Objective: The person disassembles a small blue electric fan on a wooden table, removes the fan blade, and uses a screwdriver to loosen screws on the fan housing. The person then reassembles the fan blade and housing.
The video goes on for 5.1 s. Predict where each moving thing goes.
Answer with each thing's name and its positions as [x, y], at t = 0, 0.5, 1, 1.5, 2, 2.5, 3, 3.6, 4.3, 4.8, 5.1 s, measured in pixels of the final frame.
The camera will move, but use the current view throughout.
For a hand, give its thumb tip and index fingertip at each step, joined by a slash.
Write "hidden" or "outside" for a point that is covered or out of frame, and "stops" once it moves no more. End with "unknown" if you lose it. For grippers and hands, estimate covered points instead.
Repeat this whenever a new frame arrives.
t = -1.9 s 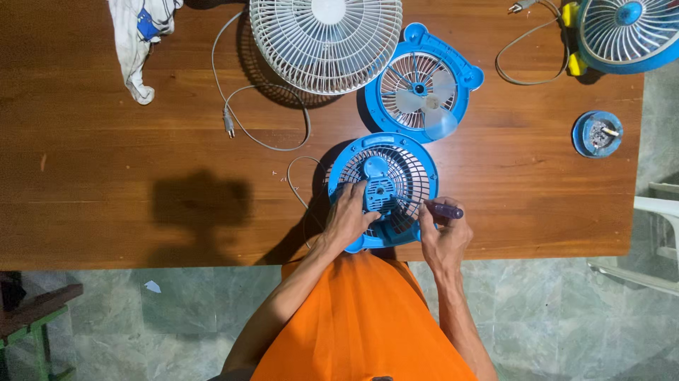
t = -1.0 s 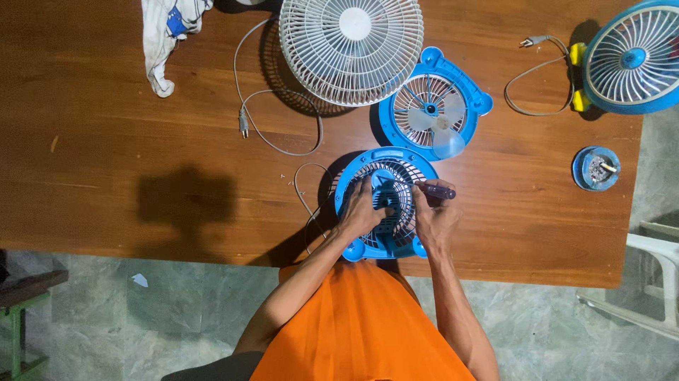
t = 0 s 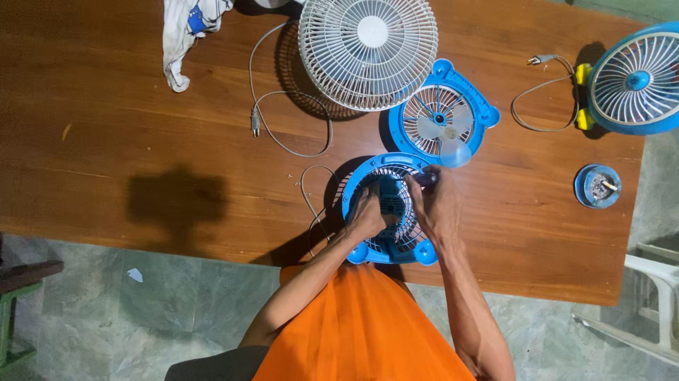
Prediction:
blue fan rear housing with motor cover: [394, 207] [391, 207] [391, 208] [388, 206] [429, 217] [487, 223] stops
purple-handled screwdriver: [421, 180] [424, 183] [421, 192] [433, 189] [494, 203] [573, 212] [558, 201] [559, 205] [554, 206] [560, 209] [555, 200]
left hand: [398, 220]/[384, 180] [394, 222]/[368, 184] [389, 226]/[372, 182] [387, 230]/[372, 182] [437, 240]/[418, 202] [492, 245]/[477, 205] [497, 243]/[477, 204] [487, 239]/[471, 199] [489, 238]/[471, 198] [490, 242]/[474, 200] [493, 243]/[476, 201]
right hand: [408, 179]/[427, 170] [409, 186]/[426, 180] [411, 192]/[425, 183] [423, 185]/[436, 188] [484, 199]/[496, 201] [569, 207]/[576, 207] [557, 193]/[571, 197] [551, 202]/[561, 206] [555, 200]/[568, 202] [561, 208]/[569, 205] [557, 197]/[575, 200]

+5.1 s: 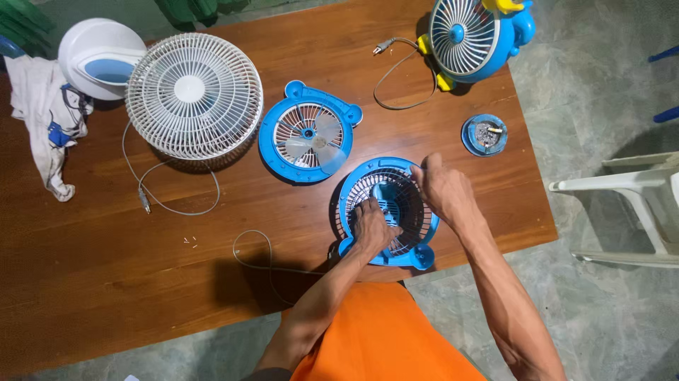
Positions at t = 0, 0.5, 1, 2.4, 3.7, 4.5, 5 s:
purple-handled screwdriver: [415, 175] [410, 170] [410, 169] [407, 175] [404, 178] stops
right hand: [415, 172]/[430, 168] [409, 165]/[424, 159] [411, 164]/[422, 159] [404, 177]/[405, 158] [400, 179]/[411, 172] [399, 176]/[402, 170] [398, 188]/[397, 173]

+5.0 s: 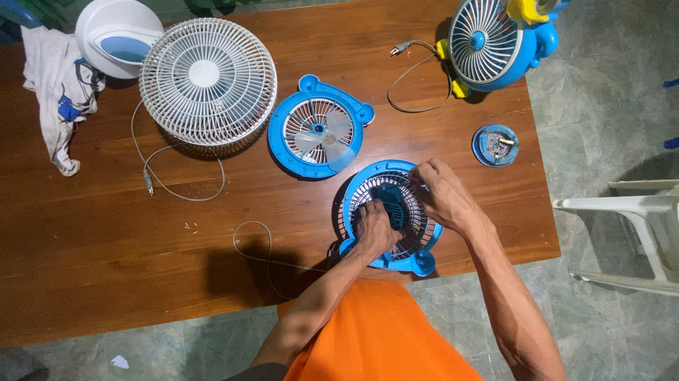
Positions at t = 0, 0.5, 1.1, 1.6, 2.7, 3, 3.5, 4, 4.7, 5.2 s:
purple-handled screwdriver: [414, 182] [417, 182] [418, 184] [448, 189] [470, 209] [470, 208] [466, 213] [460, 217] [461, 211] [452, 204]
left hand: [402, 235]/[377, 202] [402, 236]/[377, 202] [402, 236]/[375, 201] [406, 228]/[375, 198] [390, 192]/[390, 186] [389, 191]/[389, 184] [345, 194]/[343, 190] [306, 199]/[304, 199] [305, 194]/[303, 194] [351, 189]/[341, 186]
right hand: [412, 192]/[412, 176] [417, 181]/[423, 168] [420, 185]/[420, 170] [454, 192]/[458, 181] [477, 209]/[484, 204] [477, 209]/[484, 205] [477, 213]/[484, 210] [471, 216]/[478, 212] [472, 209]/[481, 207] [460, 200]/[470, 197]

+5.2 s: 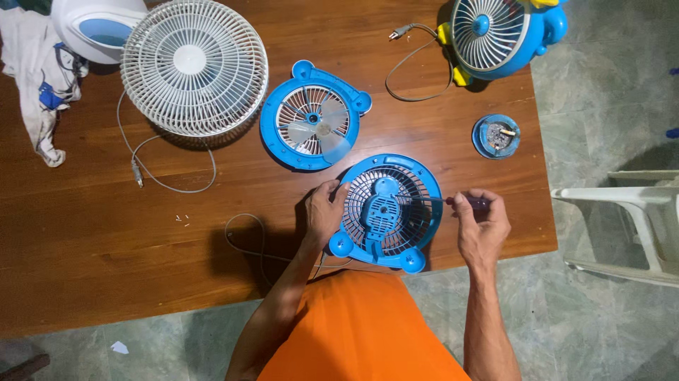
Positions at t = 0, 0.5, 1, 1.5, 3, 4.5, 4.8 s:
purple-handled screwdriver: [451, 201] [439, 198] [422, 192] [414, 183] stops
right hand: [459, 196]/[470, 193] [440, 193]/[453, 189] [410, 195]/[427, 186] [406, 187]/[417, 181] [412, 189]/[423, 185] [414, 192]/[417, 180] [416, 190]/[422, 174]

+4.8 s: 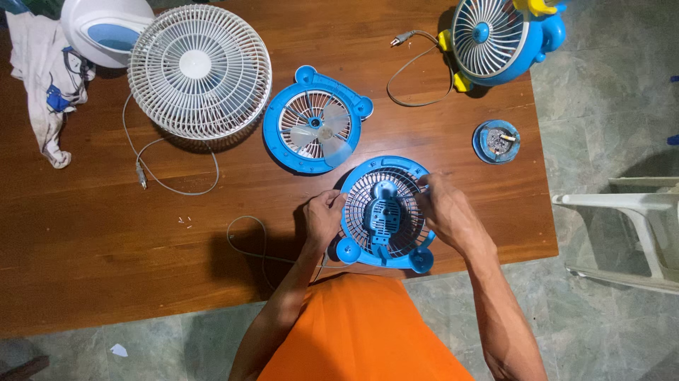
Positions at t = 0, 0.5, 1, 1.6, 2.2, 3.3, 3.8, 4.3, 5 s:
purple-handled screwdriver: [421, 189] [418, 194] [419, 192] [423, 188] [428, 187] [464, 206] [466, 211] [463, 213] [459, 216]
left hand: [344, 196]/[337, 193] [343, 195]/[336, 191] [343, 196]/[336, 192] [341, 196]/[335, 193] [341, 197]/[336, 195] [387, 201]/[386, 199] [392, 198]/[385, 197] [391, 199]/[390, 193] [386, 200]/[388, 189]
right hand: [418, 197]/[424, 181] [409, 199]/[418, 178] [417, 195]/[416, 186] [425, 195]/[423, 181] [423, 191]/[426, 177] [477, 203]/[483, 197] [478, 209]/[485, 203] [477, 209]/[484, 202] [473, 214]/[479, 208]

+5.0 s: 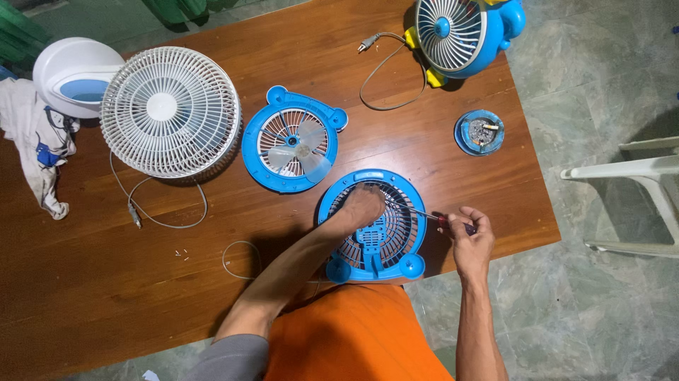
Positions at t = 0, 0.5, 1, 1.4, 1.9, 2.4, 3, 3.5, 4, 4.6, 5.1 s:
purple-handled screwdriver: [441, 219] [429, 223] [431, 222] [432, 223] [426, 223] [422, 221] [423, 221] [438, 224] stops
left hand: [372, 208]/[373, 197] [374, 207]/[374, 203] [361, 202]/[368, 202] [369, 202]/[366, 202] [374, 196]/[369, 193] [364, 210]/[364, 199] [368, 205]/[366, 202] [314, 197]/[320, 203] [281, 213]/[282, 213] [294, 214]/[295, 215] [292, 211]/[295, 211]
right hand: [454, 216]/[461, 209] [440, 220]/[448, 214] [442, 220]/[448, 216] [440, 222]/[446, 217] [435, 219]/[441, 215] [431, 217]/[437, 212] [432, 218]/[437, 214] [451, 221]/[453, 218] [453, 223]/[453, 222] stops

